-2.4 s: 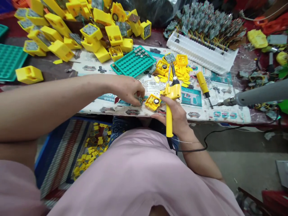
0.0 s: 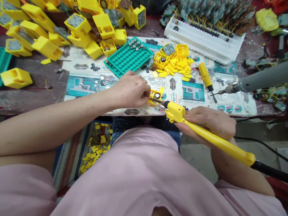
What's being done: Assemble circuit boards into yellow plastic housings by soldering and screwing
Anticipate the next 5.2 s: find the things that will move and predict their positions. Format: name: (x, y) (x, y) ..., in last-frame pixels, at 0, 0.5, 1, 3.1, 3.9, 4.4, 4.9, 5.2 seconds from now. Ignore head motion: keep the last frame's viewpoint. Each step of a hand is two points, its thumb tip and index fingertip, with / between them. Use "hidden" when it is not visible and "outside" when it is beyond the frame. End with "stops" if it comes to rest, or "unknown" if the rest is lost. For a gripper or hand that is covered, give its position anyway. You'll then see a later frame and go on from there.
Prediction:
yellow soldering gun: (187, 121) (201, 118) (203, 124) hidden (230, 80) stops
yellow plastic housing: (155, 97) (154, 99) (155, 97) (157, 97) (83, 69) (113, 80) (104, 75) (93, 65)
small grey circuit board: hidden hidden hidden hidden (97, 95) (110, 101) (105, 99) (105, 91)
silver button battery: hidden hidden hidden hidden hidden hidden (146, 46) (126, 56)
left hand: (145, 97)/(144, 99) (145, 96)/(144, 98) (146, 97)/(143, 98) (152, 102)/(160, 87) (75, 65)/(102, 64) (113, 79)/(123, 82) (102, 72)/(115, 69) (94, 68)/(102, 55)
right hand: (175, 123)/(183, 124) (190, 120)/(203, 114) (191, 124)/(204, 115) unknown

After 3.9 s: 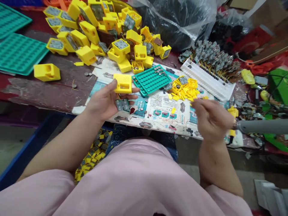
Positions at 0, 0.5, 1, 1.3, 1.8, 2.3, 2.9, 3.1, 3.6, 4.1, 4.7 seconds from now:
yellow plastic housing: (122, 84) (142, 97) (141, 93) (138, 86) (139, 89) (136, 86) (133, 83) (133, 84) (132, 88) (129, 88) (136, 92)
small grey circuit board: (123, 105) (133, 113) (133, 111) (137, 105) hidden hidden hidden hidden hidden hidden hidden
green battery tray: (152, 80) (152, 80) (152, 80) (152, 80) (152, 80) (152, 80) (157, 78) (159, 73) (154, 78) (149, 79) (147, 78)
silver button battery: hidden hidden (168, 75) (160, 83) (147, 89) (140, 90) (136, 86) (136, 87) (133, 92) (133, 90) (139, 94)
left hand: (120, 80)/(132, 81) (141, 95)/(148, 99) (140, 91)/(146, 89) (139, 89)/(140, 77) (148, 98)/(138, 79) (139, 90)/(132, 78) (126, 81)/(132, 76) (124, 81)/(131, 75) (125, 83)/(132, 77) (126, 86)/(126, 74) (137, 91)/(133, 83)

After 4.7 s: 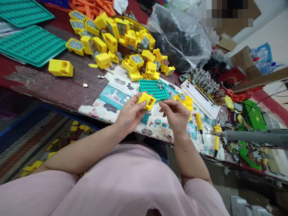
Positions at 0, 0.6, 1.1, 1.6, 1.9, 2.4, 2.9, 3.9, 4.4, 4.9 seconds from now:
yellow plastic housing: (147, 101) (148, 105) (145, 101) (140, 101) (141, 101) (145, 102) (146, 103) stops
silver button battery: (161, 103) (153, 105) (148, 101) (149, 101) (149, 101) (149, 101) (151, 103) hidden hidden hidden
silver button battery: hidden hidden hidden (164, 88) (163, 94) (159, 102) (159, 104) (154, 106) (154, 103) (155, 103)
left hand: (149, 101)/(146, 94) (150, 105)/(148, 96) (146, 101)/(143, 93) (147, 102)/(140, 94) (148, 101)/(140, 94) (149, 105)/(145, 95) (150, 106)/(144, 95) (155, 109)/(146, 97) (155, 107)/(146, 95) (154, 107)/(147, 95)
right hand: (160, 104)/(161, 104) (153, 109)/(152, 107) (161, 88)/(161, 89) (162, 89)/(163, 89) (163, 96)/(162, 93) (159, 104)/(158, 98) (158, 107)/(159, 103) (155, 107)/(154, 107) (157, 108)/(155, 102) (154, 107)/(154, 104)

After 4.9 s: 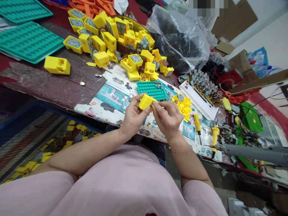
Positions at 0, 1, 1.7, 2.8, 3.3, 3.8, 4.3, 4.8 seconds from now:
yellow plastic housing: (146, 102) (147, 104) (150, 98) (150, 105) (149, 111) (132, 109) (155, 117) (158, 120)
small grey circuit board: hidden hidden (163, 119) (184, 129) (179, 130) (163, 125) hidden hidden
silver button battery: hidden hidden (155, 102) (157, 109) (157, 116) (140, 113) (162, 120) hidden
silver button battery: hidden hidden (156, 100) (159, 107) (159, 114) (141, 111) (163, 119) hidden
silver button battery: (153, 103) hidden (158, 98) (160, 106) (160, 112) (142, 109) (164, 117) hidden
small yellow battery cover: hidden hidden hidden hidden hidden (168, 108) (170, 120) (162, 119)
left hand: (152, 106)/(145, 95) (154, 108)/(146, 96) (156, 101)/(154, 94) (157, 109)/(158, 101) (158, 115)/(161, 103) (143, 107)/(144, 103) (162, 117)/(162, 109) (171, 123)/(166, 113)
right hand: (152, 107)/(152, 104) (156, 107)/(154, 105) (166, 112)/(155, 106) (173, 121)/(163, 118) (171, 122)/(166, 119) (174, 112)/(171, 112) (178, 125)/(175, 121) (166, 132)/(162, 130)

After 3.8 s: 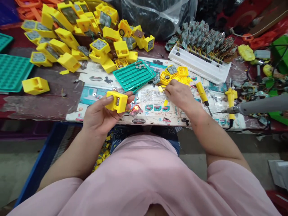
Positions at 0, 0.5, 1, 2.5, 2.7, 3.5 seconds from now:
yellow plastic housing: (117, 102) (147, 102) (149, 105) (153, 115) (154, 113) (149, 111)
small grey circuit board: (135, 110) hidden hidden (158, 132) stops
grey electric screwdriver: (263, 106) (263, 106) (263, 106) hidden (285, 125) (287, 68)
silver button battery: (117, 104) (150, 104) hidden hidden hidden hidden
silver button battery: (117, 101) (150, 102) hidden hidden hidden hidden
silver button battery: (118, 99) (151, 100) hidden hidden hidden hidden
small yellow battery cover: (164, 88) (161, 100) (154, 102) (155, 114) (154, 113) (151, 111)
left hand: (117, 97)/(118, 92) (146, 100)/(147, 91) (152, 104)/(147, 95) (163, 117)/(164, 110) (160, 115)/(162, 109) (146, 88)/(143, 91)
right hand: (168, 89)/(167, 91) (165, 103)/(161, 100) (155, 115)/(148, 115) unknown

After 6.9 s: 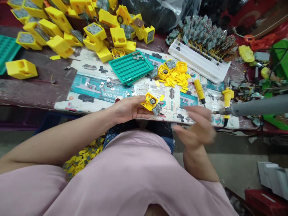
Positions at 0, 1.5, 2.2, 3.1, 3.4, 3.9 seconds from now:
yellow plastic housing: (150, 102) (149, 110) (151, 110) stops
small grey circuit board: (157, 109) (154, 110) (149, 110) (152, 117) (149, 110) (145, 111)
left hand: (149, 97)/(153, 100) (142, 121)/(150, 113) (141, 118)/(148, 112) (140, 119)/(151, 114) (142, 118)/(148, 116) (142, 117)/(147, 114)

